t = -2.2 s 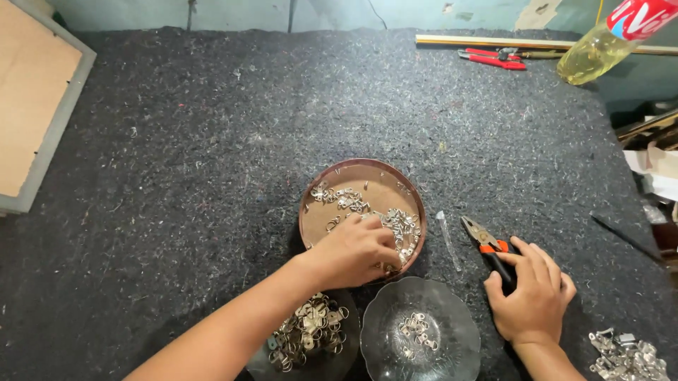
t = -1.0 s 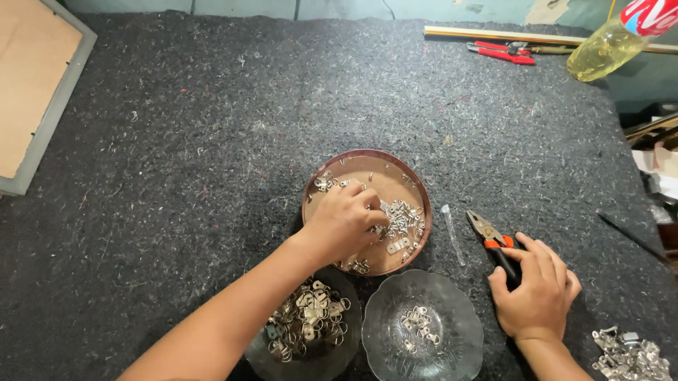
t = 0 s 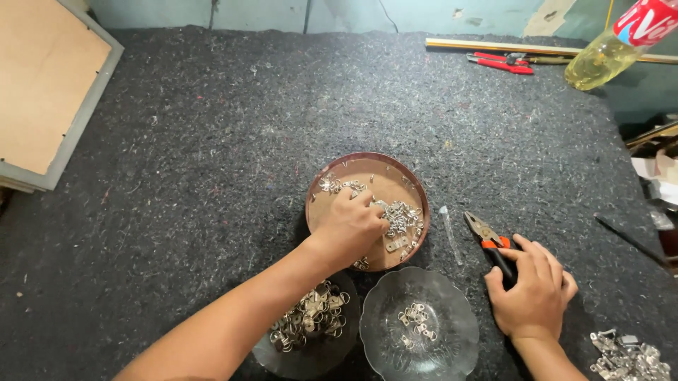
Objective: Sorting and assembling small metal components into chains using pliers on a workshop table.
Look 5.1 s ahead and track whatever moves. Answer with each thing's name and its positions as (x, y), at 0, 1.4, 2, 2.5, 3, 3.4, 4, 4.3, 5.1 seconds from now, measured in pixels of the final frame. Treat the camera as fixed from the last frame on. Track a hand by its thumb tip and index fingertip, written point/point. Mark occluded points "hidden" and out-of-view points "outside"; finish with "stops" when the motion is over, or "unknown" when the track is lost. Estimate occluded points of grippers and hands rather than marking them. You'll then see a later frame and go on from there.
left hand: (372, 224)/(371, 236) outside outside outside outside outside outside outside outside
right hand: (495, 273)/(501, 258) (553, 360)/(523, 353) outside outside outside outside outside outside outside

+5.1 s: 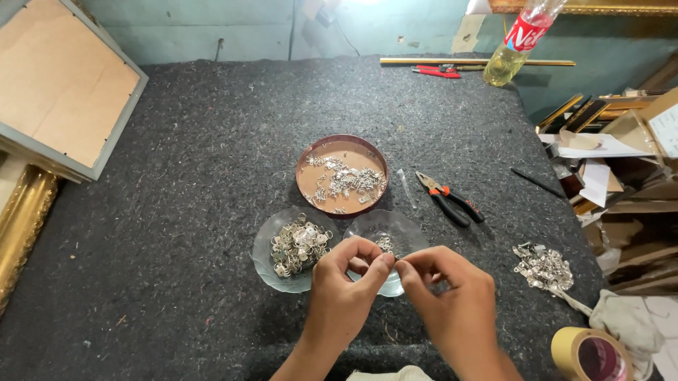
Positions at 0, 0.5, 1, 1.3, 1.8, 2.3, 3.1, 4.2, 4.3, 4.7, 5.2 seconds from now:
small metal ring hanger: (395, 260) (393, 251) (393, 266) (399, 259) (398, 269) (396, 276) (392, 260) (400, 271) stops
left hand: (390, 256)/(382, 274) (390, 251)/(388, 261) (391, 260)/(386, 266) (391, 254)/(393, 262) (399, 274)/(394, 275) (398, 281)/(390, 286) (382, 257)/(376, 271) (401, 288)/(394, 274) (398, 285)/(395, 275) (407, 279)/(401, 276) (395, 267)/(396, 275)
right hand: (402, 267)/(400, 275) (400, 262)/(391, 245) (394, 266)/(395, 277) (405, 261)/(409, 272) (402, 271)/(405, 282) (400, 279)/(407, 291) (397, 266)/(398, 258) (406, 272)/(411, 284) stops

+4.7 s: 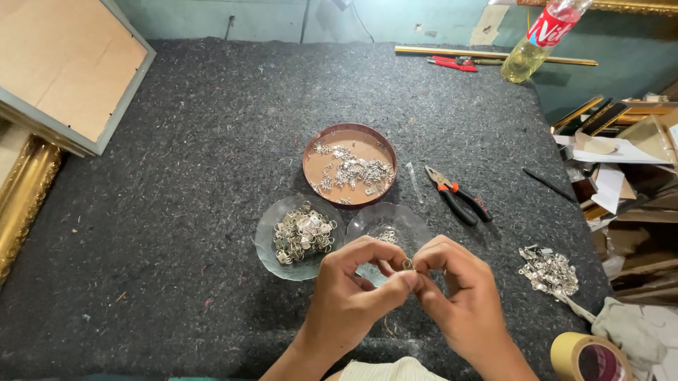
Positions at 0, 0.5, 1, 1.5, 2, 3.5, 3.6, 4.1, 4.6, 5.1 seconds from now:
small metal ring hanger: (409, 266) (412, 269) (417, 268) (405, 263) (411, 270) (408, 250) (409, 251) (408, 254) (410, 253) (404, 258)
left hand: (415, 275)/(409, 272) (403, 262)/(404, 270) (410, 265)/(410, 276) (399, 258)/(395, 276) (409, 260)/(402, 265) (399, 248)/(404, 249) (400, 248)/(404, 250) (403, 249)/(400, 261) (402, 250)/(400, 262) (400, 249)/(397, 268)
right hand: (410, 272)/(418, 283) (418, 267)/(419, 282) (422, 273)/(426, 289) (408, 270)/(410, 262) (419, 272)/(419, 276) (415, 260)/(417, 242) (414, 261)/(416, 245) (414, 257)/(417, 261) (417, 259)/(417, 263) (408, 265)/(410, 266)

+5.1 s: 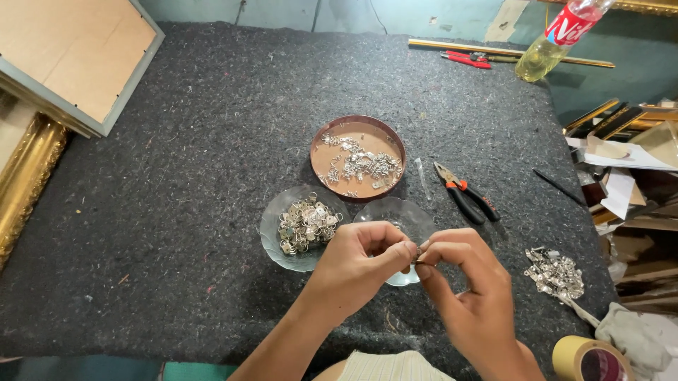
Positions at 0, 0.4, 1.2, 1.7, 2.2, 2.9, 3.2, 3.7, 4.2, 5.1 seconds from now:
small metal ring hanger: (418, 255) (422, 258) (429, 238) (437, 236) (439, 236) (443, 246) (441, 240) (441, 239) (444, 235) (437, 238)
left hand: (415, 246)/(410, 265) (418, 247)/(400, 260) (418, 230)/(428, 237) (428, 238)/(433, 237) (431, 241)/(437, 241) (435, 246)/(442, 244) (437, 247)/(440, 246) (435, 250)/(436, 252) (441, 242)/(430, 231) (432, 234)/(429, 244)
right hand: (423, 263)/(423, 264) (436, 260)/(427, 261) (437, 246)/(436, 249) (446, 245)/(465, 232) (447, 246)/(475, 245) (448, 234)/(465, 237) (451, 230)/(481, 232) (457, 236)/(504, 255) (462, 236)/(501, 247) (455, 245)/(495, 251)

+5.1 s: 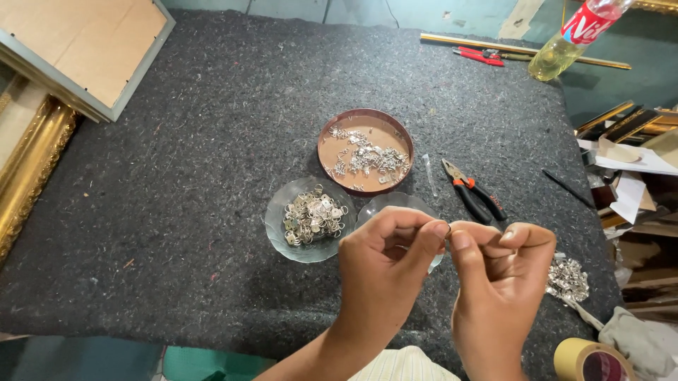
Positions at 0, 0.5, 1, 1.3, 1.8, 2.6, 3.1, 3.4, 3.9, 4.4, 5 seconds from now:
pliers with black and orange handles: (469, 187) (469, 187) (469, 187) (469, 187) (469, 187) (469, 187) (469, 187) (469, 187) (469, 187) (471, 186) (507, 165)
small metal ring hanger: (448, 230) (444, 229) (440, 232) (430, 231) (433, 223) (439, 223) (441, 222) (441, 222) (396, 206) (396, 212) (391, 225)
left hand: (444, 224)/(440, 234) (441, 238)/(438, 225) (429, 236)/(435, 239) (423, 238)/(438, 246) (425, 228)/(424, 229) (437, 228)/(438, 222) (434, 226)/(437, 221) (432, 220)/(439, 218) (389, 204)/(393, 203) (395, 220)/(393, 204) (390, 230)/(390, 227)
right hand: (465, 237)/(506, 245) (463, 225)/(489, 222) (451, 228)/(487, 230) (438, 228)/(472, 232) (448, 225)/(498, 235) (456, 231)/(507, 243) (457, 234)/(506, 244) (458, 235)/(509, 246) (454, 227)/(460, 212) (457, 213)/(470, 187) (509, 174)/(503, 185)

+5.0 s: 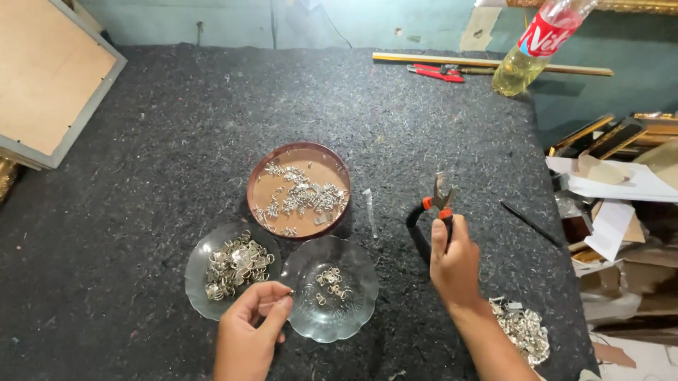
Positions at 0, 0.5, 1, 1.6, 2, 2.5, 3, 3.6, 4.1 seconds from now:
pliers with black and orange handles: (435, 214) (420, 218) (372, 315) (279, 349) (264, 354) (299, 353) (343, 332) (407, 322) (416, 243)
small metal ring hanger: (291, 293) (307, 274) (269, 303) (174, 330) (149, 333) (168, 340) (225, 311) (261, 297) (258, 286)
left hand: (288, 300)/(291, 295) (301, 281)/(309, 271) (260, 307)/(261, 288) (158, 338)/(165, 297) (140, 338)/(146, 296) (149, 346)/(169, 297) (216, 315)/(207, 294) (256, 303)/(257, 281) (255, 297)/(257, 282)
right hand: (439, 224)/(438, 234) (418, 226)/(423, 239) (371, 319)/(363, 296) outside/(295, 359) outside/(286, 359) (310, 375)/(324, 368) (349, 348)/(367, 363) (404, 336)/(417, 356) (418, 261)/(423, 251)

